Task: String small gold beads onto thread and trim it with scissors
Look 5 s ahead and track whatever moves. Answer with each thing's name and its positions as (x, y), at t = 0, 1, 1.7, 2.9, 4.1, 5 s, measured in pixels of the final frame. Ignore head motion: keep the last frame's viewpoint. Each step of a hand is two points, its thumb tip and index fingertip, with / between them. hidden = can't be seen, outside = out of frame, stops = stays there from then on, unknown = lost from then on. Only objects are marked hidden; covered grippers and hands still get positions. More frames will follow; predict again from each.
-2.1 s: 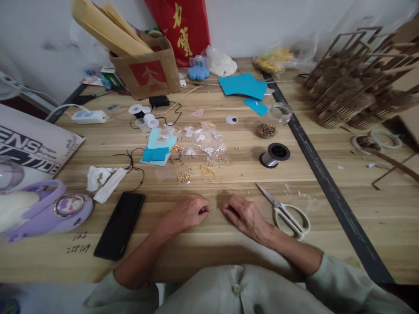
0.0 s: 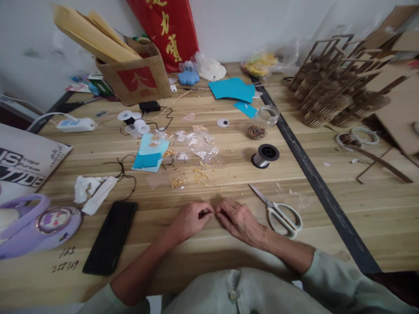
thin clear thread strung with gold beads: (215, 214) (211, 208) (210, 208) (197, 219) stops
left hand: (211, 214)/(213, 218) (204, 209)/(205, 213) (202, 211)/(202, 214) (193, 217)/(190, 221) (203, 185)/(204, 188) (201, 180)/(202, 182)
right hand: (219, 214)/(218, 216) (217, 208)/(218, 211) (218, 207)/(217, 209) (212, 213)/(210, 214) (217, 218)/(207, 214) (216, 218)/(206, 213)

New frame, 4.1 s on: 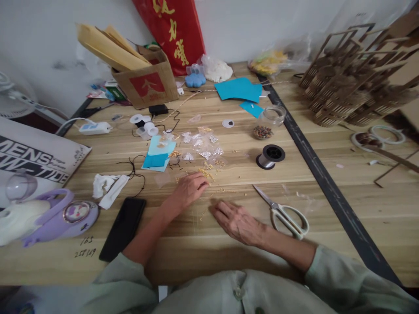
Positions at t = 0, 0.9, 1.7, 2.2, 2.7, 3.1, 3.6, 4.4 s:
thin clear thread strung with gold beads: (199, 219) (199, 219) (220, 198) (221, 196) (221, 199) (219, 211) (226, 217) (237, 209)
left hand: (207, 185)/(208, 187) (205, 179)/(206, 182) (221, 197)/(219, 195) (218, 196)/(221, 193) (213, 202)/(216, 204) (212, 213)/(212, 216) (223, 217)/(220, 221) (232, 208)/(229, 212)
right hand: (220, 217)/(210, 212) (218, 217)/(210, 212) (221, 201)/(221, 202) (225, 199)/(227, 205) (227, 198)/(228, 205) (229, 213)/(231, 219) (235, 216)/(240, 225) (246, 205)/(250, 211)

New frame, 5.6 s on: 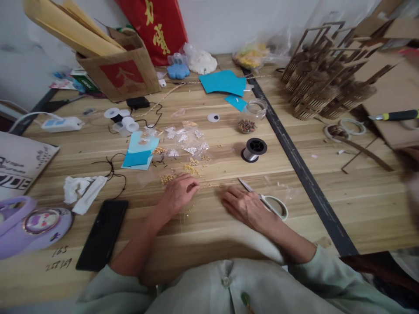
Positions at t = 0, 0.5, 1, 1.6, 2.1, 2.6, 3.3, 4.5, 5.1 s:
left hand: (197, 186)/(197, 188) (189, 202)/(187, 206) (193, 204)/(191, 210) (194, 197)/(194, 202) (193, 195)/(194, 199) (192, 199)/(196, 199) (192, 199)/(195, 201) (184, 190)/(186, 193) (190, 170)/(191, 173)
right hand: (226, 201)/(227, 203) (227, 198)/(229, 203) (225, 198)/(227, 203) (220, 205)/(223, 210) (213, 215)/(215, 219) (224, 217)/(220, 202) (223, 206)/(219, 206) (205, 220)/(207, 224) (209, 220)/(206, 220)

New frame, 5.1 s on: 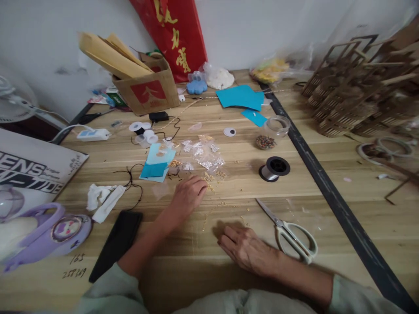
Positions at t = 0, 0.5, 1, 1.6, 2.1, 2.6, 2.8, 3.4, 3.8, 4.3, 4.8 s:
small clear bag of gold beads: (175, 164) (175, 164) (175, 164) (175, 164) (175, 164) (175, 164) (175, 164) (172, 166) (165, 166) (165, 167) (168, 167)
left hand: (205, 187)/(206, 190) (211, 186)/(212, 189) (196, 185)/(198, 187) (187, 184)/(189, 187) (183, 180)/(185, 181) (177, 173)/(177, 171) (177, 173)/(178, 172) (167, 173)/(171, 173) (161, 169)/(163, 169) (161, 168)/(163, 166) (171, 167)/(169, 165)

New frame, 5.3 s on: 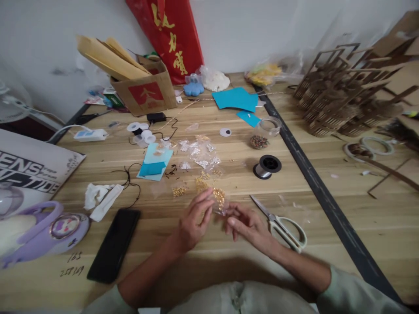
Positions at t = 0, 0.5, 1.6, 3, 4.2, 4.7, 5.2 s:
small clear bag of gold beads: (219, 200) (226, 207) (217, 213) (219, 212) (219, 212) (219, 211) (220, 209)
left hand: (209, 210)/(217, 202) (208, 211)/(211, 194) (218, 210)/(215, 214) (216, 211)/(215, 215) (219, 213)/(217, 212) (216, 210)/(219, 214) (213, 208)/(217, 209)
right hand: (228, 221)/(221, 210) (233, 212)/(231, 212) (227, 216)/(226, 214) (231, 214)/(232, 218) (228, 217)/(232, 220) (232, 212)/(230, 214) (235, 210)/(232, 212)

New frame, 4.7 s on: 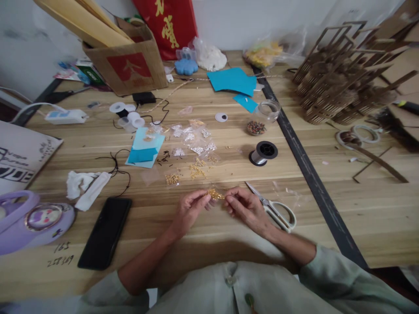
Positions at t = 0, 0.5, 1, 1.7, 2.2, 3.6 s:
small clear bag of gold beads: (215, 197) (216, 195) (220, 197) (221, 197) (219, 196) (164, 159)
left hand: (211, 197)/(215, 200) (209, 195)/(212, 196) (214, 198)/(211, 198) (214, 198)/(210, 200) (210, 194)/(211, 197) (162, 158)/(162, 157)
right hand: (228, 198)/(226, 200) (231, 196)/(228, 198) (232, 194)/(231, 197) (231, 194)/(231, 198) (232, 193)/(231, 195) (219, 226)/(211, 228)

